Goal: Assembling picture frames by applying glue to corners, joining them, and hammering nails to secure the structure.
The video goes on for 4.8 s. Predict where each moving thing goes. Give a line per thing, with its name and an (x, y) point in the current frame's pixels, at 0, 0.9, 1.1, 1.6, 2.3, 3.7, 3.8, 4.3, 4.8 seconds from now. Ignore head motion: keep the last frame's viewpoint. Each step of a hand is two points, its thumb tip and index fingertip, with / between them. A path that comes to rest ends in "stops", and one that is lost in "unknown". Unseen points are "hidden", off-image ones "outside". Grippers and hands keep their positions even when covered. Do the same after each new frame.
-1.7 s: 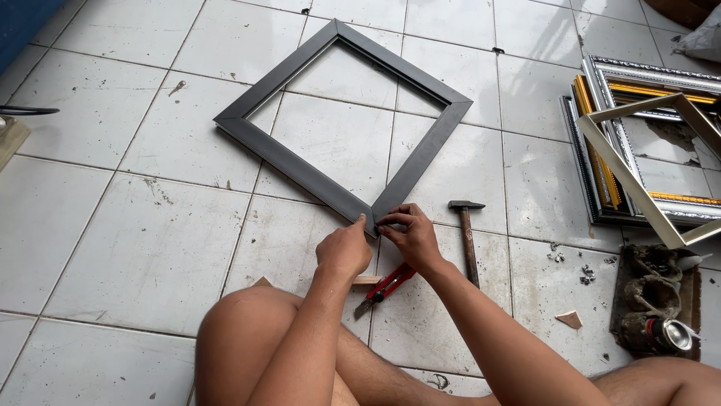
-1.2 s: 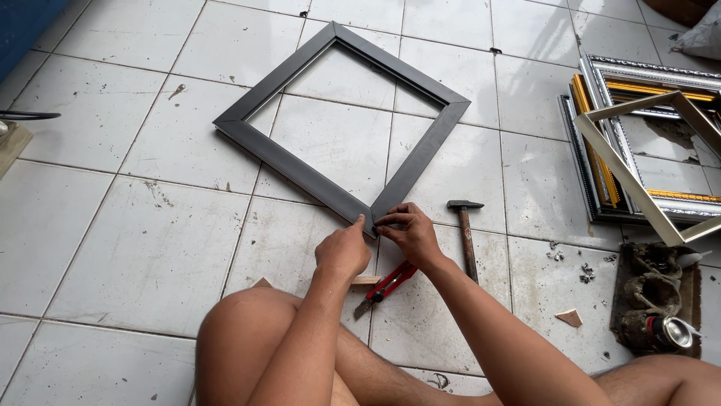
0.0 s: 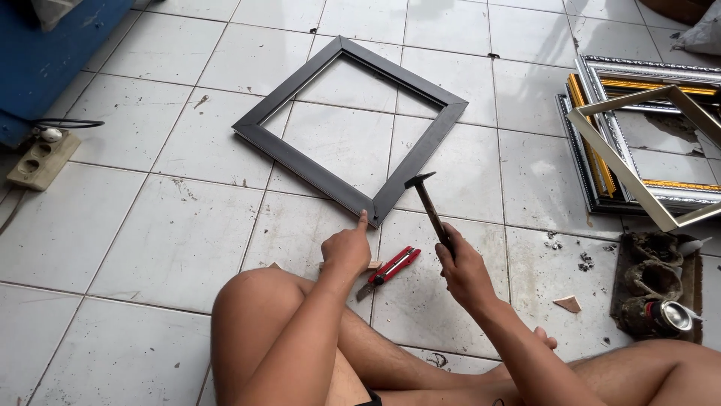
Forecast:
small wooden-handled hammer: (433, 214) (400, 235) (399, 239) (401, 238) (402, 239) (462, 219) stops
small metal frame nail: hidden hidden hidden hidden hidden (421, 231) (415, 229) (376, 210) (376, 218)
left hand: (356, 243)/(361, 216) (355, 248)/(360, 215) (355, 247)/(359, 214) (355, 247)/(361, 214) (355, 244)/(362, 215) (372, 217)/(374, 199) (359, 225)/(359, 204) (357, 237)/(359, 206) (359, 238)/(359, 206)
right hand: (441, 247)/(444, 225) (418, 262)/(406, 232) (414, 267)/(403, 237) (416, 266)/(403, 236) (417, 265)/(404, 235) (426, 229)/(427, 223) (419, 226)/(419, 221) (382, 215)/(375, 205) (382, 220)/(375, 192)

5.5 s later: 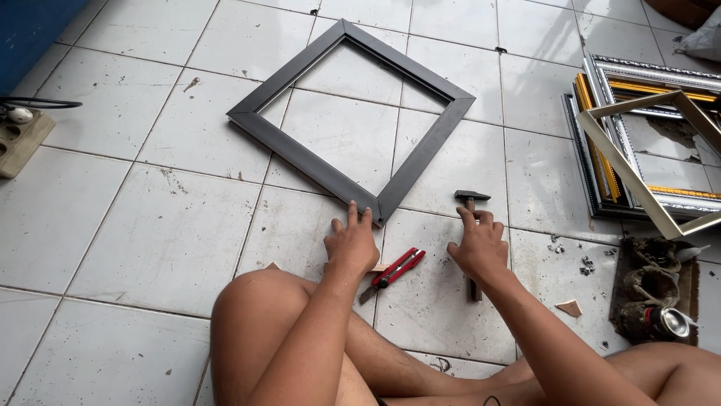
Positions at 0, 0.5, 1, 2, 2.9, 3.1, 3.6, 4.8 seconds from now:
small wooden-handled hammer: (472, 237) (446, 228) (408, 250) (413, 244) (461, 240) stops
small wooden block: (376, 268) (376, 268) (376, 268) (376, 268) (419, 227) (420, 188) (377, 168) (375, 189)
left hand: (362, 246)/(367, 214) (362, 254)/(367, 217) (360, 252)/(367, 216) (362, 250)/(367, 215) (423, 225)/(422, 211) (384, 205)/(378, 189) (376, 232)/(363, 186) (379, 233)/(366, 190)
right hand: (453, 246)/(461, 212) (448, 260)/(452, 240) (426, 281)/(411, 250) (428, 277)/(419, 242) (419, 221)/(418, 218) (427, 182)/(424, 183) (387, 168)/(375, 171) (380, 190)/(360, 180)

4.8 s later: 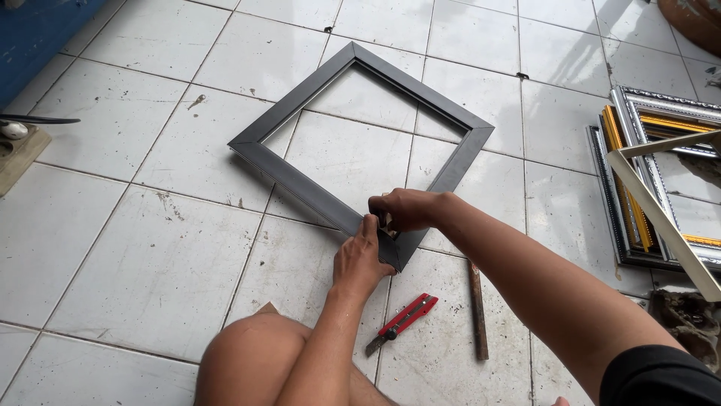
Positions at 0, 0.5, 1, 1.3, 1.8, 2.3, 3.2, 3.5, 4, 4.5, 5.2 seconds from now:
small wooden-handled hammer: (475, 291) (475, 291) (475, 291) (475, 291) (475, 291) (475, 291) (475, 291) (475, 291) (479, 287) (466, 260) (432, 272)
small metal frame nail: hidden hidden hidden hidden hidden (606, 290) (397, 240) (397, 241) (400, 248) stops
left hand: (389, 274)/(377, 226) (392, 278)/(389, 235) (410, 313)/(405, 263) (403, 315)/(400, 267) (400, 317)/(398, 267) (409, 315)/(400, 266) (416, 318)/(400, 267) (418, 319)/(400, 268) (418, 315)/(402, 264) (410, 310)/(399, 263) (422, 305)/(398, 264)
right hand: (392, 226)/(370, 213) (436, 220)/(425, 210) (633, 302)/(628, 303) (655, 330)/(636, 321) (612, 301)/(609, 297) (588, 286)/(583, 284) (400, 241)/(399, 234) (398, 241)/(399, 232) (474, 319)/(496, 288) (470, 310)/(465, 294) (447, 318)/(443, 278)

